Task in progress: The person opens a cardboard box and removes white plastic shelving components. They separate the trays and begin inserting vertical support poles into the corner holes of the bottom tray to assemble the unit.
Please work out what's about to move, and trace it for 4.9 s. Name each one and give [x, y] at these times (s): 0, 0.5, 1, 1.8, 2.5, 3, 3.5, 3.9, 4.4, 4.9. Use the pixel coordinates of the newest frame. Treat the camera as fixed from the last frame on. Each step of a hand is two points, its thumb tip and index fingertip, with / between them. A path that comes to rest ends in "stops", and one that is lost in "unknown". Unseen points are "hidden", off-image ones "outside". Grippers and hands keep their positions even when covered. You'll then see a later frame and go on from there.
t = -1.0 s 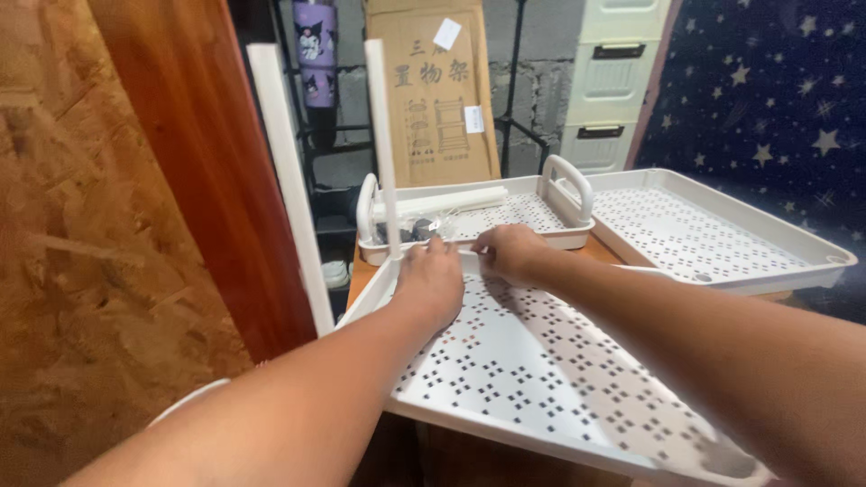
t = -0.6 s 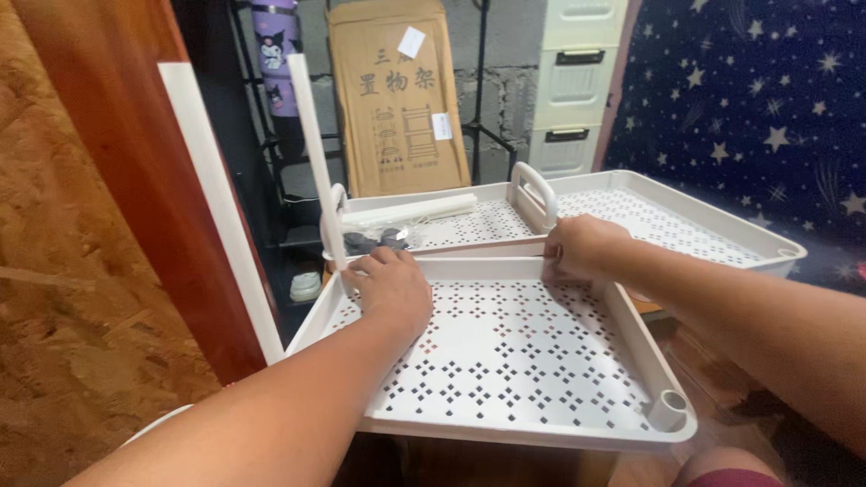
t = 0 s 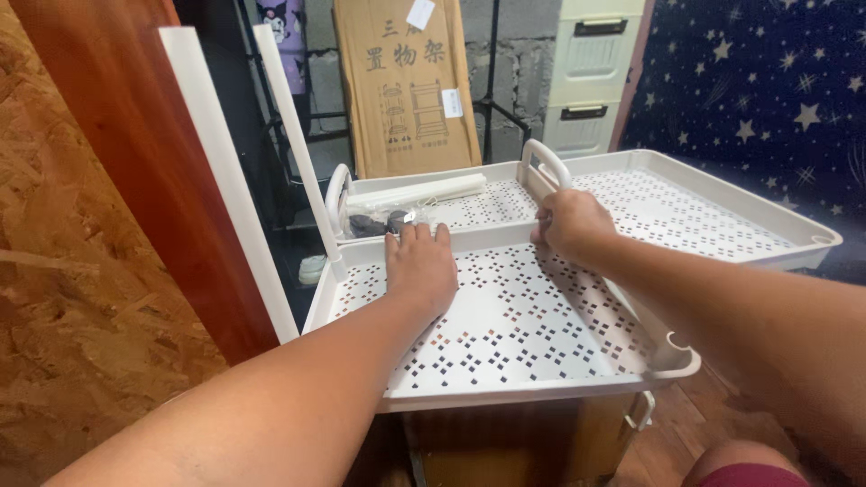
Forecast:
white perforated tray with upright poles: [490, 318] [494, 325] [497, 328] [498, 339] [480, 322] [478, 322] [481, 319] [486, 324] [479, 323] [468, 318]
white plastic support pole: [415, 188] [415, 188] [415, 188] [423, 196] [500, 86] [623, 106] [613, 112] [595, 118] [598, 120] [589, 122]
left hand: [445, 260]/[438, 231] [444, 253]/[446, 244] [464, 247]/[460, 244] [460, 247]/[461, 235] [459, 246]/[457, 239] [456, 245]/[456, 238] [457, 246]/[459, 237] [458, 247]/[459, 239] [455, 248]/[457, 238] [488, 237]/[482, 232]
right hand: [538, 238]/[542, 228] [524, 246]/[543, 233] [491, 217]/[504, 203] [463, 218]/[461, 201] [532, 163]/[539, 142] [580, 148]/[591, 144] [581, 132]/[601, 165] [561, 142]/[595, 167] [559, 149]/[582, 177] [555, 155]/[567, 185]

